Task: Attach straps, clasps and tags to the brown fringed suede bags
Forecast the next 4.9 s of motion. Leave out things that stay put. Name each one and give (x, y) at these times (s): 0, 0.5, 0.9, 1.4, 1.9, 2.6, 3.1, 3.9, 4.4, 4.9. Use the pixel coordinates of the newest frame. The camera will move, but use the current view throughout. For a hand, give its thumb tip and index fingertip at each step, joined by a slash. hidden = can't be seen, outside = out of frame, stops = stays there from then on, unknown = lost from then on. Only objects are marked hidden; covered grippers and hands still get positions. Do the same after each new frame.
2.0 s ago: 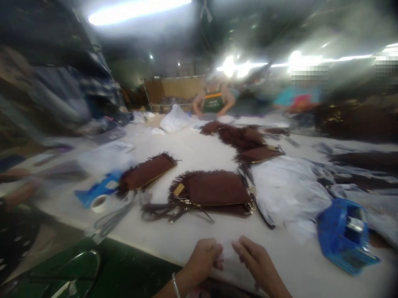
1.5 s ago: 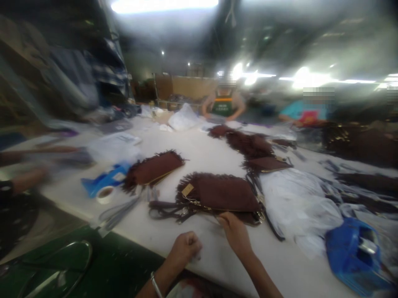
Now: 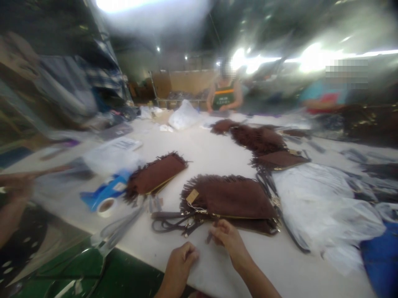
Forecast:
small clear plastic sleeve: (196, 256) (198, 257) (198, 257) (200, 256) (210, 256) (220, 243) (222, 238) (219, 254) (218, 253) (216, 251)
left hand: (197, 253)/(194, 261) (198, 253)/(196, 260) (199, 254)/(195, 260) (201, 254)/(196, 258) (214, 248)/(209, 252) (219, 234)/(220, 238) (219, 228)/(221, 228) (223, 233)/(222, 235) (215, 235)/(216, 241) (217, 236)/(217, 241)
right hand: (211, 228)/(215, 229) (213, 227)/(216, 228) (214, 226)/(217, 228) (214, 228)/(218, 230) (218, 227)/(221, 233) (226, 235)/(226, 238) (225, 223)/(225, 231) (223, 237)/(221, 240) (222, 240)/(221, 244) (222, 241)/(220, 244)

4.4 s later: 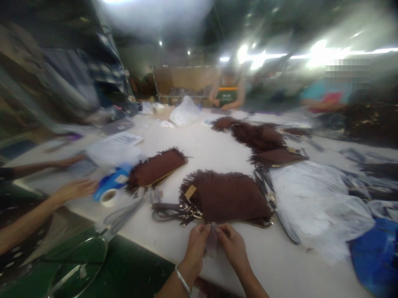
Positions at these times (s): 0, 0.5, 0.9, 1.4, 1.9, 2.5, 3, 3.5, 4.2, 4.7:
left hand: (210, 224)/(212, 230) (212, 224)/(212, 230) (212, 227)/(213, 232) (214, 232)/(214, 232) (212, 234)/(213, 231) (212, 227)/(214, 231) (213, 224)/(214, 230) (213, 225)/(212, 229) (213, 223)/(213, 229) (212, 230)/(213, 231)

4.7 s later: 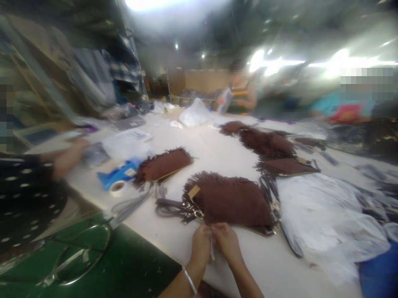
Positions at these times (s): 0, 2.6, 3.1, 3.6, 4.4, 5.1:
small clear plastic sleeve: (213, 246) hidden hidden (211, 235) (213, 238) (215, 239)
right hand: (214, 226)/(215, 230) outside outside (307, 284)/(301, 278) (219, 227)/(213, 231) (220, 229)/(211, 225)

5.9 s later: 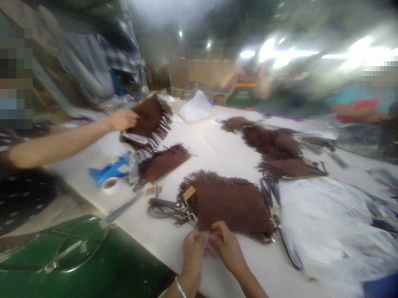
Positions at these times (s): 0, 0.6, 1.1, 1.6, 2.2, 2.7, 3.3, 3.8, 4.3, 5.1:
brown fringed suede bag: (226, 204) (227, 205) (231, 207) (232, 207) (233, 209) (235, 211) (232, 207) (229, 208) (231, 211) (229, 212)
small clear plastic sleeve: (206, 244) (208, 248) (207, 254) (211, 256) (214, 262) (211, 256) (217, 264) (214, 263) (220, 266) (218, 268)
left hand: (206, 231)/(205, 238) (207, 232)/(206, 238) (211, 234)/(208, 239) (210, 237)/(208, 243) (212, 241)/(211, 245) (215, 244)/(211, 246) (216, 244)/(214, 249) (215, 243)/(210, 255) (219, 248)/(212, 255) (214, 240)/(215, 251)
right hand: (215, 237)/(213, 231) (213, 240)/(207, 240) (212, 243)/(208, 241) (215, 244)/(212, 246) (214, 250)/(212, 250) (214, 252)/(209, 242) (217, 256)/(215, 248) (217, 267)/(217, 260) (225, 284)/(223, 277) (225, 291)/(220, 286)

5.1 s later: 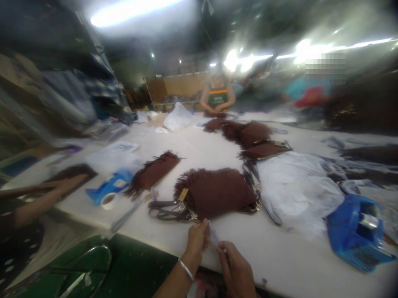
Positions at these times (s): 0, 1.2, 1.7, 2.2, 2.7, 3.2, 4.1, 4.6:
right hand: (221, 251)/(218, 251) (382, 238)/(385, 250) (390, 259)/(397, 271) unknown

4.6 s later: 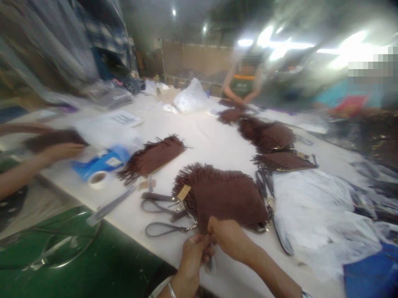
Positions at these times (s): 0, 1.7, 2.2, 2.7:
brown fringed suede bag: (222, 197) hidden (227, 204) (224, 203)

